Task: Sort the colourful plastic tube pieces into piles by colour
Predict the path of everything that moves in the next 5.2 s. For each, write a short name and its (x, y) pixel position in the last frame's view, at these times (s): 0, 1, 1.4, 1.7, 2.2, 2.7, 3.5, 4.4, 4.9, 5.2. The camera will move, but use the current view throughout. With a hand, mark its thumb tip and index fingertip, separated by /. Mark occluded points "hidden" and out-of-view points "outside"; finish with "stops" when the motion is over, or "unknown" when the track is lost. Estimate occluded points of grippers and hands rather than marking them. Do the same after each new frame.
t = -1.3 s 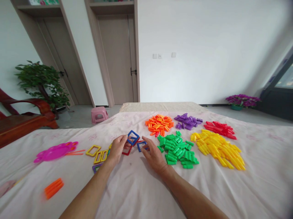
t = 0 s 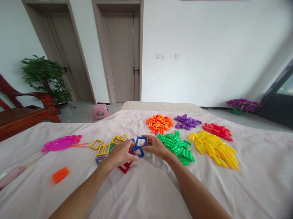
blue square magnetic tile: (138, 152) (135, 153) (141, 144) (141, 144) (141, 143) (141, 144) (141, 140) hidden hidden hidden
blue square magnetic tile: (141, 142) (135, 150) (141, 141) (141, 142) (142, 140) (141, 142) (141, 139) hidden hidden hidden
blue square magnetic tile: (132, 144) (129, 141) (124, 138) (125, 137) (136, 136) (141, 140) (141, 135) stops
yellow square magnetic tile: hidden hidden hidden hidden hidden hidden (112, 133) (110, 133) (109, 134) (105, 130)
left hand: (136, 157)/(135, 147) (121, 150)/(127, 149) (120, 142)/(122, 142) (126, 141)/(124, 135) (137, 143)/(137, 134) (137, 148)/(140, 132) (135, 146)/(136, 141) (115, 139)/(118, 137) (110, 139)/(108, 139) (106, 129)/(105, 133)
right hand: (142, 149)/(141, 136) (137, 157)/(136, 146) (142, 148)/(141, 137) (142, 149)/(140, 136) (143, 147)/(144, 133) (141, 148)/(144, 133) (147, 142)/(151, 132) (146, 141)/(145, 135) stops

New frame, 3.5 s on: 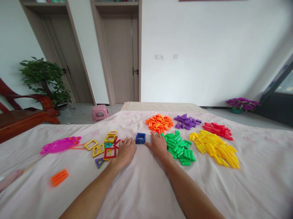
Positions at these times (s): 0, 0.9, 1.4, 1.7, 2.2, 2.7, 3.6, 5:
yellow square magnetic tile: (111, 134) (109, 135) (108, 135) (104, 132) (119, 135) (128, 141) (138, 137) (136, 150)
left hand: (135, 147)/(136, 141) (115, 140)/(117, 138) (110, 140)/(107, 141) (105, 130)/(104, 135) (117, 133)/(118, 135) (133, 140)/(136, 139) (120, 132)/(118, 132) (119, 139)/(114, 143)
right hand: (147, 142)/(151, 132) (146, 141)/(144, 136) (147, 141)/(144, 135) (147, 140)/(144, 135) (137, 144)/(136, 137) (131, 149)/(129, 142) (137, 141)/(137, 140) (136, 144)/(132, 144)

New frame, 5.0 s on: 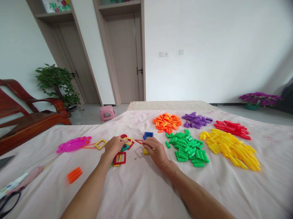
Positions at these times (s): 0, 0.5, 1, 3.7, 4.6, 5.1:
red square magnetic tile: (130, 145) hidden hidden (117, 140) (122, 140) (120, 138)
left hand: (128, 139)/(123, 143) (140, 139)/(138, 142) (142, 142)/(140, 143) (115, 139)/(116, 142) (121, 138)/(121, 142) unknown
right hand: (145, 144)/(141, 144) (142, 146)/(140, 145) (141, 147)/(140, 148) (131, 146)/(132, 147) (126, 145)/(126, 145) (121, 160)/(123, 159)

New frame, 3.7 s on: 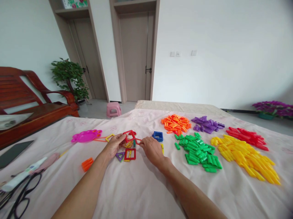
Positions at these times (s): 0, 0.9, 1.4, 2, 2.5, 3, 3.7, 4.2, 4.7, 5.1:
red square magnetic tile: (130, 155) (130, 155) (128, 156) (133, 142) (130, 143) (137, 139) (137, 138) (139, 136) (137, 137) (135, 136)
red square magnetic tile: (129, 136) (134, 137) (132, 135) (130, 133) (126, 133) (126, 133) (133, 133) (133, 136) stops
left hand: (127, 135)/(127, 139) (133, 135)/(133, 139) unknown
right hand: (142, 143)/(142, 145) (138, 142)/(137, 142) (132, 157)/(134, 156) (140, 141)/(139, 145) (133, 150)/(131, 150) (138, 145)/(137, 146) (138, 145)/(137, 145) (138, 143)/(138, 142) stops

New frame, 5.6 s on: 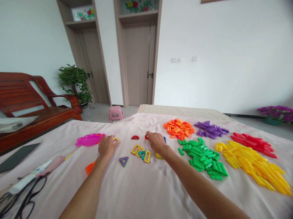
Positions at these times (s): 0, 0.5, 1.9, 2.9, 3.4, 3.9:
yellow and red rectangular tile: (136, 150) (136, 150) hidden (134, 139) (139, 141) (140, 142)
yellow and red rectangular tile: (147, 157) (147, 157) (147, 157) (143, 154) (146, 142) (141, 143)
right hand: (153, 139)/(149, 137) (147, 140)/(145, 139) (150, 142)/(148, 141) (145, 150)/(140, 147) (149, 139)/(150, 137) (147, 140)/(148, 141)

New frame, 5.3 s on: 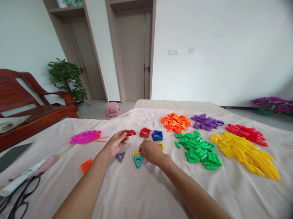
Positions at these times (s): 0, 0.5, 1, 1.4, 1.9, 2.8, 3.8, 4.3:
yellow and red rectangular tile: (128, 133) (130, 138) (133, 141) (133, 140) (137, 141) (144, 144) (145, 146) (146, 147)
yellow and red rectangular tile: (128, 134) (130, 139) (133, 142) (133, 141) (137, 143) (144, 144) (145, 147) (146, 148)
yellow and red rectangular tile: (137, 155) (137, 144) hidden hidden hidden (144, 145) (145, 148) (146, 149)
teal triangular magnetic tile: (138, 161) (138, 150) hidden hidden hidden (132, 143) (138, 146) hidden
small bunch of orange tubes: (87, 165) (87, 165) (87, 165) (87, 165) (87, 165) (87, 165) (154, 161) hidden
left hand: (128, 133)/(129, 132) (133, 138)/(131, 136) (138, 142)/(137, 140) (137, 139)/(137, 138) (138, 139)/(137, 134) (132, 146)/(134, 145) (157, 158)/(156, 149) (139, 145)/(139, 143)
right hand: (142, 151)/(141, 152) (142, 145)/(140, 144) (141, 142)/(139, 143) (139, 142)/(136, 141) (142, 145)/(138, 138) (149, 145)/(147, 144) (153, 167)/(149, 159) (173, 135)/(170, 132)

